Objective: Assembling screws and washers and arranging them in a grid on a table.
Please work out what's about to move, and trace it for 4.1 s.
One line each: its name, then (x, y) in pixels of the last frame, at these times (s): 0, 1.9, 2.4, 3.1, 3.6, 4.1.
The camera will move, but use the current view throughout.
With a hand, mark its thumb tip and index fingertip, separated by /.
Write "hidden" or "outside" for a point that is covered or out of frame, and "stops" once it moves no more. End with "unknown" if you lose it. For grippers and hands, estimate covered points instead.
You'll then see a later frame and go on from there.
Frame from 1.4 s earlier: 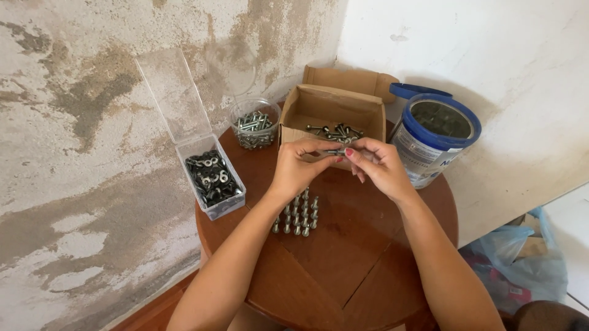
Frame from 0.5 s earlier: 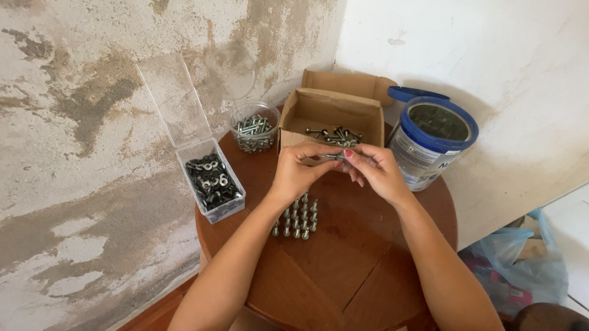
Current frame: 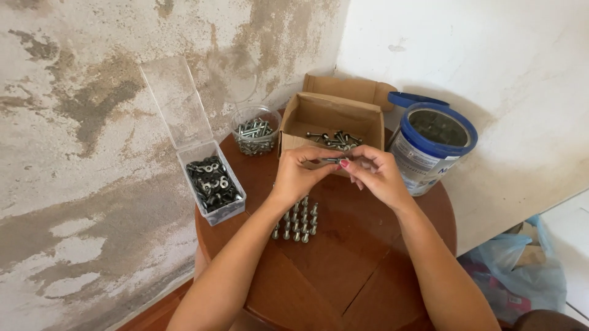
metal washer with black rubber backing: (339, 160) (342, 163) (343, 162) (351, 155) (342, 161) (341, 165)
right hand: (345, 162)/(343, 159) (351, 156)/(344, 162) (351, 156)/(344, 163) (358, 152)/(350, 162) (348, 160)/(341, 163) (346, 161)/(337, 172)

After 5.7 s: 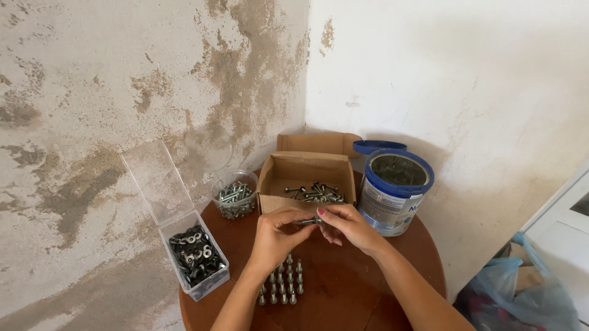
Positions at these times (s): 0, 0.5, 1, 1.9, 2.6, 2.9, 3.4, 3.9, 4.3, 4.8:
left hand: (317, 226)/(316, 214) (317, 226)/(316, 214) (318, 222)/(309, 203) (316, 218)/(312, 200) (312, 216)/(309, 199) stops
right hand: (317, 212)/(313, 225) (318, 213)/(315, 226) (323, 208)/(316, 217) (315, 227)/(313, 222) (317, 218)/(310, 220) (315, 224)/(312, 218) (315, 219)/(307, 220) (311, 226)/(310, 220) stops

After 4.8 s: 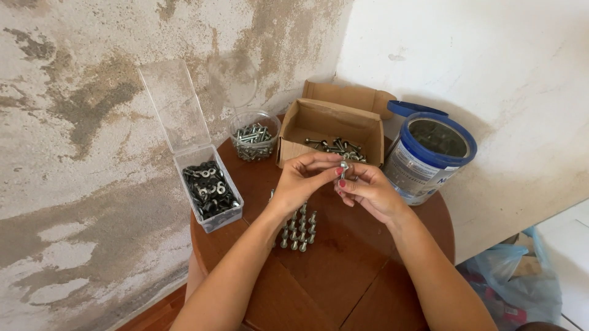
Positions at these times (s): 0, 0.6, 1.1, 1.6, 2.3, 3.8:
silver hex-head screw: (343, 172) (342, 173) (340, 170) (352, 149) hidden (337, 169)
metal washer with black rubber backing: (344, 167) (344, 166) (342, 163) (349, 147) hidden (333, 169)
left hand: (344, 170)/(342, 154) (341, 168)/(340, 153) (341, 166)/(339, 151) (328, 155)/(322, 142) (331, 197)/(334, 188) (333, 168)/(333, 160)
right hand: (337, 181)/(337, 181) (343, 175)/(332, 173) (339, 177)/(332, 173) (362, 154)/(358, 153) (367, 149)/(366, 137) (340, 172)/(335, 165)

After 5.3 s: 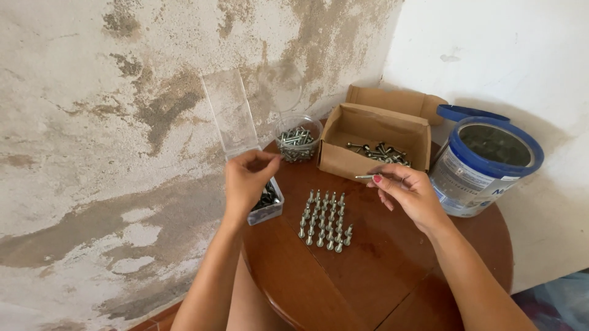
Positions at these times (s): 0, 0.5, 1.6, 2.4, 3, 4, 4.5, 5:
silver hex-head screw: (366, 177) (389, 157) (385, 162) (381, 160) (381, 163) stops
metal washer with black rubber backing: hidden (366, 133) (374, 160) (369, 157) (373, 163) (376, 165) (374, 160) (378, 165)
left hand: (281, 161)/(279, 158) (364, 135)/(362, 129) (375, 162)/(375, 150) (370, 160)/(371, 151) (378, 167)/(376, 150) (379, 172)/(377, 156) (374, 166)/(375, 152) (379, 172)/(380, 157)
right hand: (377, 179)/(372, 173) (399, 160)/(394, 153) (390, 165)/(395, 159) (389, 166)/(390, 156) (395, 160)/(388, 169) (399, 160)/(390, 177) (390, 168)/(391, 157) (400, 158)/(391, 175)

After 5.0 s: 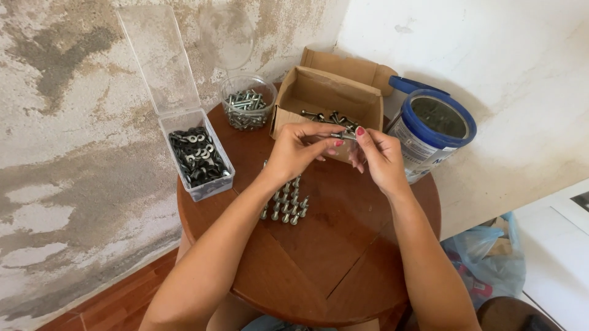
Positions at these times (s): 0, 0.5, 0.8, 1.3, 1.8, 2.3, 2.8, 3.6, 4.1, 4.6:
right hand: (361, 129)/(350, 146) (351, 136)/(349, 132) (356, 132)/(349, 140) (353, 136)/(350, 134) (352, 138)/(348, 140) (354, 137)/(351, 132) (353, 137)/(349, 141) (350, 142)/(349, 137) (357, 132)/(347, 147) (347, 143)/(350, 136)

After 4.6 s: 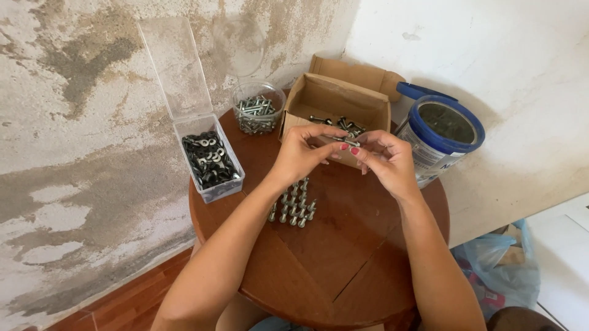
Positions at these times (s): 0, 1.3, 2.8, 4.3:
right hand: (354, 147)/(357, 140) (361, 138)/(354, 157) (352, 145)/(352, 142) (360, 137)/(351, 158)

